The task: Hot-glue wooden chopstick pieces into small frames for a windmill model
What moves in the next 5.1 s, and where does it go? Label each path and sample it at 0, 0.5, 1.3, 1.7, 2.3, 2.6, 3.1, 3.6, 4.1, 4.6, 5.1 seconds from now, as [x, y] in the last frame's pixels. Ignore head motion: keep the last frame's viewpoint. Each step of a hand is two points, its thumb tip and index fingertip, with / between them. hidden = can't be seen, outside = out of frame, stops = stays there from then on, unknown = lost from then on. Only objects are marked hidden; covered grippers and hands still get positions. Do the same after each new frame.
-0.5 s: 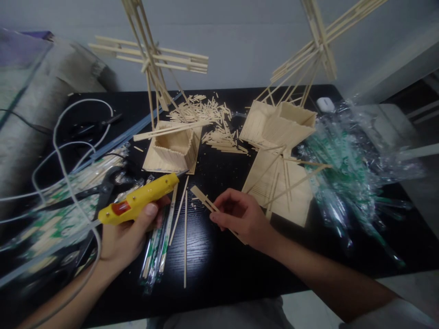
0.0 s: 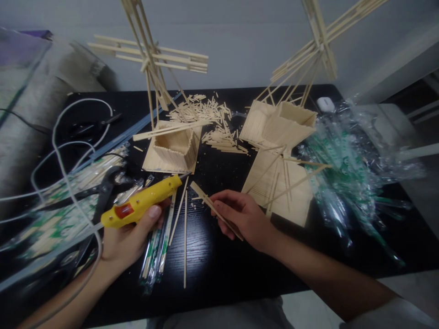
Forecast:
yellow hot glue gun: [142, 201] [142, 201] [167, 216] [168, 215] [144, 195] [143, 196] [145, 197] [141, 196] [154, 202] [149, 200] [151, 204]
slotted chopstick frame: [217, 211] [220, 210] [221, 214] [221, 214] [225, 220] [213, 213] [212, 203] [215, 206] [209, 246] [207, 237] [208, 245]
left hand: [161, 203]/[164, 203] [160, 205]/[164, 202] [178, 215]/[180, 213] [179, 216]/[181, 211] [163, 196]/[162, 199] [171, 198]/[169, 202] [176, 202]/[165, 209] [175, 202]/[162, 205] [185, 213]/[170, 216] [183, 212]/[172, 211] [185, 220]/[181, 213]
right hand: [210, 202]/[209, 205] [211, 202]/[217, 205] [211, 203]/[217, 209] [210, 204]/[216, 210] [209, 210]/[219, 213] [211, 209]/[220, 206] [215, 202]/[220, 201] [211, 218]/[224, 210] [196, 249]/[200, 249] [193, 246]/[203, 245] [197, 262]/[206, 243]

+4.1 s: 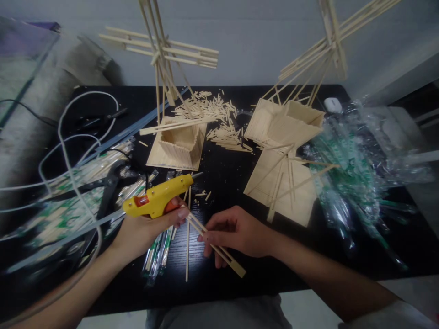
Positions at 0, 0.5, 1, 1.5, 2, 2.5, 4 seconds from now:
slotted chopstick frame: [213, 241] [211, 233] [212, 241] [213, 238] [214, 236] stops
left hand: [189, 208]/[174, 211] [187, 207]/[176, 205] [189, 215]/[185, 208] [190, 214]/[183, 208] [189, 212]/[184, 203] [191, 210]/[186, 201] [190, 210]/[180, 206]
right hand: [201, 244]/[203, 244] [198, 241]/[206, 240] [201, 256]/[209, 238] [197, 253]/[210, 235] [198, 251]/[210, 233] [198, 249]/[210, 233] [197, 246]/[211, 231]

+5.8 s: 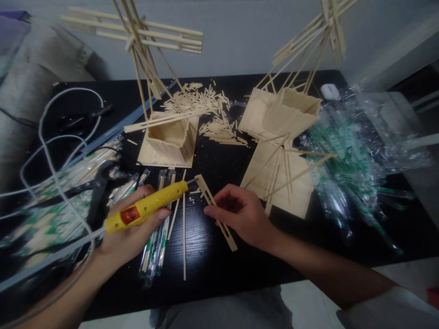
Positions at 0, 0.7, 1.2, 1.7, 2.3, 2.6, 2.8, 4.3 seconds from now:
yellow hot glue gun: [147, 207] [161, 217] [149, 209] [162, 218] [157, 209] [162, 215] [161, 214] [147, 200]
slotted chopstick frame: [216, 212] [219, 217] [218, 217] [218, 218] [219, 219] [218, 220] [218, 221] [215, 220]
left hand: [169, 206]/[157, 213] [180, 219]/[174, 213] [171, 207]/[165, 202] [181, 218]/[176, 212] [176, 209]/[174, 206] [180, 216]/[176, 211] [179, 212]/[175, 209] [171, 202]/[166, 200]
right hand: [198, 217]/[214, 210] [203, 216]/[214, 208] [201, 219]/[214, 210] [202, 219]/[214, 210] [201, 217]/[213, 211] [202, 219]/[214, 211] [201, 220]/[214, 212] [198, 226]/[213, 216]

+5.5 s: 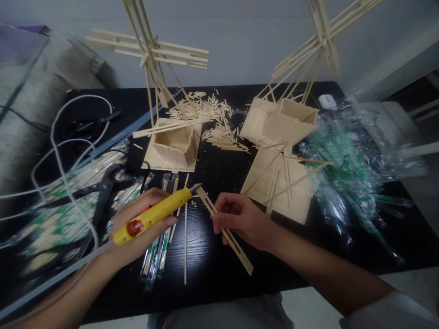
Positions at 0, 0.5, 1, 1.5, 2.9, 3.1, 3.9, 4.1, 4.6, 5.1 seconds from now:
yellow hot glue gun: [154, 216] [160, 218] [168, 233] [151, 200] [152, 205] [152, 201] [167, 199] [160, 195] [58, 138] [90, 140]
slotted chopstick frame: [224, 230] [224, 228] [223, 226] [221, 226] [215, 236] [215, 238] [215, 247] [213, 244] [161, 144] [168, 140]
left hand: [177, 214]/[174, 211] [180, 217]/[177, 212] [186, 232]/[182, 221] [171, 200]/[168, 200] [186, 210]/[178, 204] [183, 207]/[177, 202] [183, 212]/[176, 211] [180, 212]/[167, 213] [120, 142]/[95, 145] [135, 144]/[122, 146]
right hand: [209, 219]/[217, 218] [211, 217]/[217, 218] [210, 215]/[216, 218] [208, 217]/[214, 218] [195, 238]/[208, 230] [194, 244]/[208, 232] [195, 262]/[207, 237] [198, 246]/[205, 232] [222, 184]/[205, 212] [209, 216]/[206, 220]

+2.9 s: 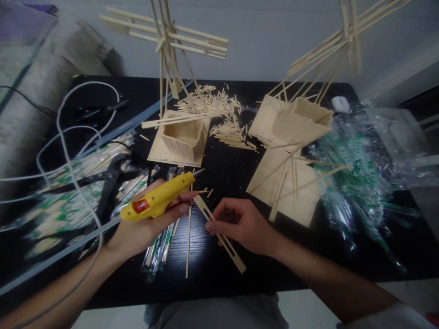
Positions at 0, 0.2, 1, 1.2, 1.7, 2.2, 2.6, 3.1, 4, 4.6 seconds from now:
yellow hot glue gun: [158, 197] [158, 194] [173, 193] [166, 188] [68, 122] [99, 128] [91, 127] [155, 174] [169, 171] [165, 182]
slotted chopstick frame: [220, 233] [221, 235] [220, 244] [218, 241] [170, 136] [176, 133] [179, 133] stops
slotted chopstick frame: [279, 195] [279, 195] [279, 195] [279, 195] [279, 195] [279, 195] [279, 195] [279, 195] [282, 203] [251, 221]
left hand: [192, 205]/[183, 198] [190, 202]/[182, 196] [189, 207]/[181, 206] [186, 207]/[173, 207] [130, 131]/[105, 132] [144, 134]/[130, 135] [134, 134]/[119, 134] [176, 177]/[165, 181] [178, 182]/[179, 181] [180, 192]/[180, 187]
right hand: [201, 233]/[213, 227] [200, 239]/[213, 229] [200, 257]/[211, 233] [204, 242]/[209, 228] [230, 181]/[211, 208] [217, 213]/[211, 216] [217, 215]/[214, 217] [214, 225]/[224, 235] [289, 227]/[262, 221] [232, 220]/[226, 207]

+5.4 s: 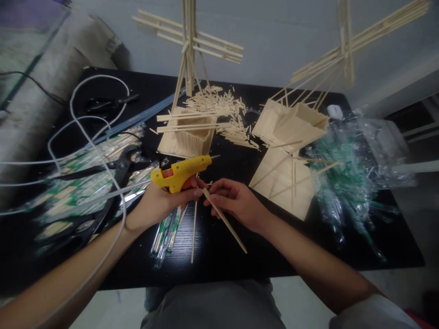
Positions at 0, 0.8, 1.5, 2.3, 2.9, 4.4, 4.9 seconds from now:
yellow hot glue gun: [181, 173] [192, 178] [175, 167] [173, 168] [178, 174] [171, 171] [174, 173]
slotted chopstick frame: [224, 218] [203, 239] [215, 225] [221, 218] [220, 215] [215, 213] [215, 213]
left hand: [205, 191]/[188, 199] [209, 200]/[200, 200] [201, 188]/[189, 183] [198, 189]/[188, 183] [208, 201]/[193, 189] [201, 188]/[191, 183] [201, 190]/[193, 179]
right hand: [207, 199]/[209, 195] [208, 206]/[211, 213] [223, 188]/[226, 198] [210, 200]/[204, 213] [204, 208]/[205, 213] [199, 215]/[207, 221] [202, 212]/[206, 218]

